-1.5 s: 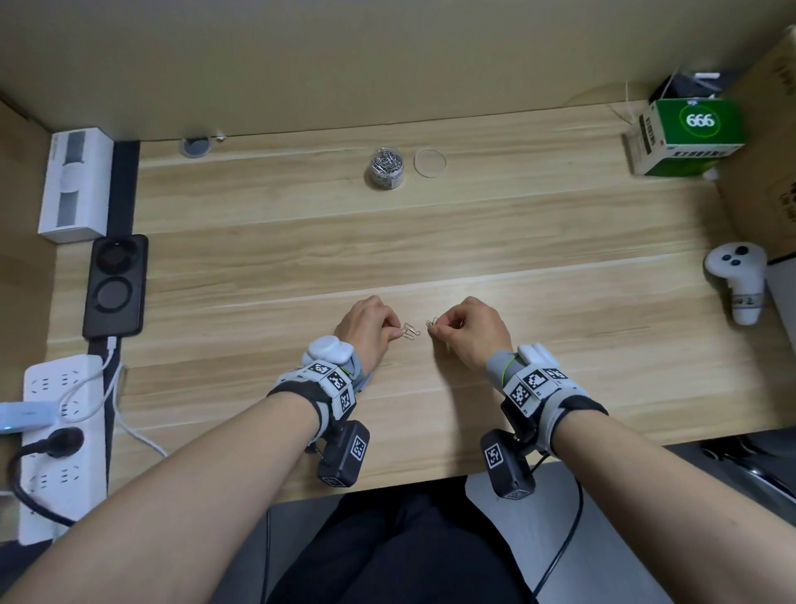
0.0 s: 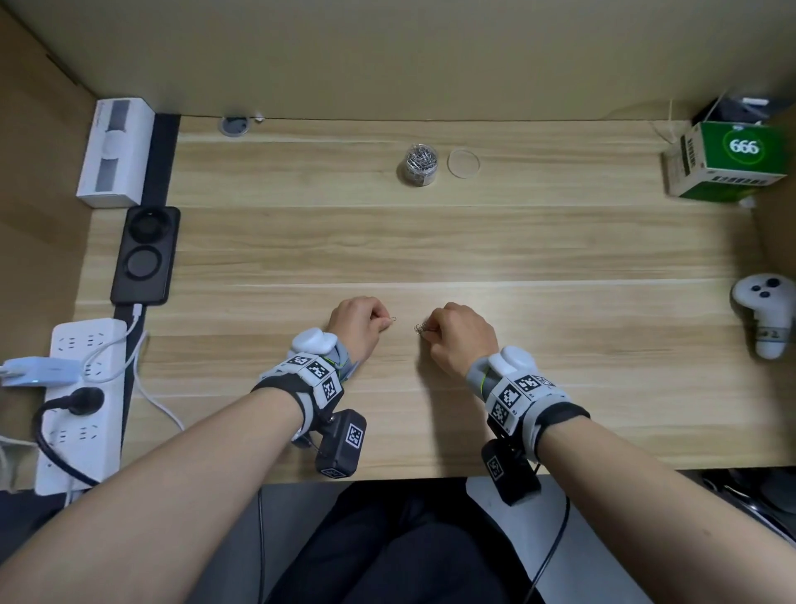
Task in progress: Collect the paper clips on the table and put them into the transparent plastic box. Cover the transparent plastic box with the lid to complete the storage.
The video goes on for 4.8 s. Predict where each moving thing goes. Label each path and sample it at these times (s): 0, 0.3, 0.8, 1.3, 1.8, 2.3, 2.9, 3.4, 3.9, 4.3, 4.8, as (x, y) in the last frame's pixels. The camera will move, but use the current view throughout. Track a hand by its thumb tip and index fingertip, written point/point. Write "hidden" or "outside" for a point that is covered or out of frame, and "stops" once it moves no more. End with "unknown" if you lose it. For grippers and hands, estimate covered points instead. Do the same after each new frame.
small bunch of metal paper clips: (392, 320) (394, 312) (413, 206) (425, 146) hidden hidden hidden hidden hidden hidden hidden
small bunch of metal paper clips: (419, 329) (422, 319) (456, 213) (444, 145) hidden hidden hidden hidden hidden hidden hidden
round transparent box of paper clips: (420, 166) (420, 166) (420, 166) (420, 166) (420, 166) (423, 165) (435, 186) (434, 186) (436, 192) (434, 193) (443, 161)
round transparent lid: (464, 163) (464, 163) (464, 163) (462, 163) (460, 163) (458, 162) (457, 175) (436, 177) (436, 186) (435, 188) (443, 155)
left hand: (390, 320)/(386, 322) (390, 312)/(388, 314) (413, 207)/(412, 207) (423, 154)/(428, 145) (396, 161)/(402, 145) (403, 153)/(417, 146) (417, 183)/(426, 173) (412, 175)/(421, 175) (426, 186)/(424, 178) (422, 185)/(424, 177) (431, 145)/(430, 147)
right hand: (430, 332)/(428, 331) (432, 322)/(434, 320) (453, 218)/(460, 224) (438, 153)/(447, 155) (434, 152)/(434, 147) (447, 181)/(460, 150) (457, 196)/(459, 162) (425, 199)/(434, 166) (445, 183)/(443, 179) (446, 184)/(437, 179) (449, 158)/(451, 153)

